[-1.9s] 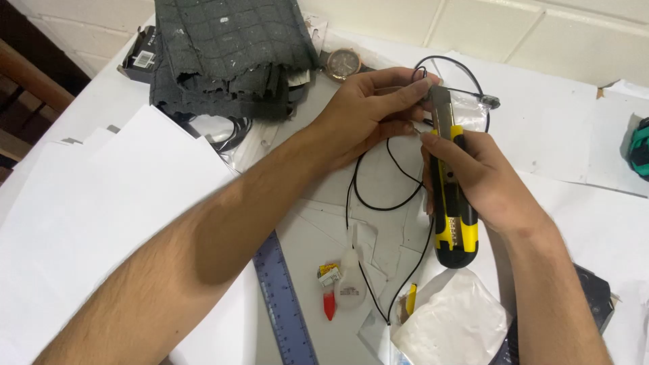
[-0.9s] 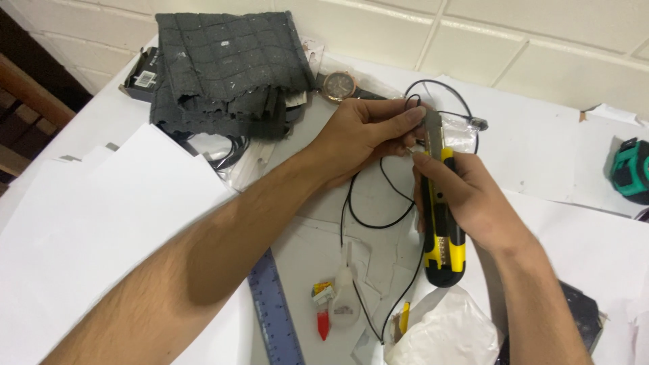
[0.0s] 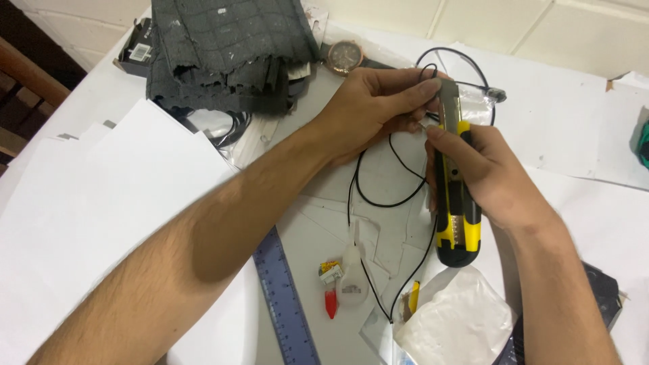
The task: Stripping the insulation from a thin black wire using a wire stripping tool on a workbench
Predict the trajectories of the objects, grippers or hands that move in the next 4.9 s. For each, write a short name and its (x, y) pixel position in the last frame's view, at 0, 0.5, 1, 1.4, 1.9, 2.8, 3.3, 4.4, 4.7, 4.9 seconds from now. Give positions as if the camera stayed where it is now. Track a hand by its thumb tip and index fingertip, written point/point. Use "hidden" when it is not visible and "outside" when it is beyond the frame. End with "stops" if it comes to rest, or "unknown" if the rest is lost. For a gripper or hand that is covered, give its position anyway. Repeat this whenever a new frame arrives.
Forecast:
left hand: (434, 86)/(447, 87) (438, 84)/(442, 72) (429, 69)/(437, 66) (432, 69)/(439, 68) (432, 70)/(439, 69) (434, 79)/(439, 74) (431, 70)/(436, 67) (430, 74)/(437, 76) (432, 82)/(439, 81) (432, 84)/(439, 82)
right hand: (428, 128)/(431, 173) (428, 120)/(414, 165) stops

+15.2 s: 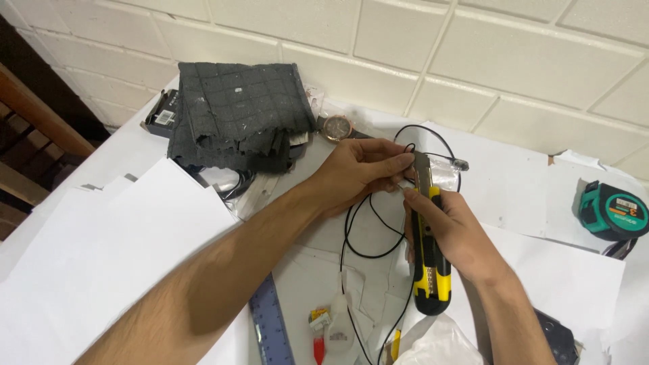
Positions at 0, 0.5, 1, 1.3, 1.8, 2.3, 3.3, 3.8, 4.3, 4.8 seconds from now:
left hand: (410, 157)/(414, 153) (407, 154)/(413, 147) (403, 145)/(413, 147) (406, 150)/(413, 146) (408, 153)/(414, 146) (411, 159)/(414, 151) (413, 168)/(418, 159) (409, 154)/(413, 144) (408, 151)/(412, 145) (410, 157)/(413, 151)

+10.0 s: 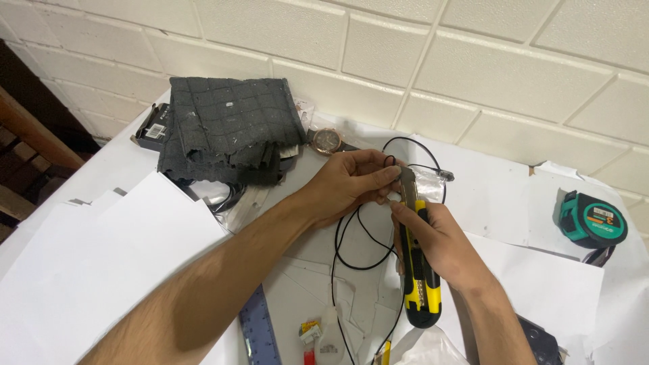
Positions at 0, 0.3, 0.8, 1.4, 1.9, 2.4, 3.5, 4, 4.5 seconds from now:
left hand: (398, 169)/(401, 168) (398, 170)/(400, 170) (399, 173)/(402, 169) (397, 167)/(404, 164) (392, 156)/(400, 157) (396, 166)/(400, 167) (402, 172)/(407, 169) (394, 158)/(400, 160) (400, 165)/(403, 167)

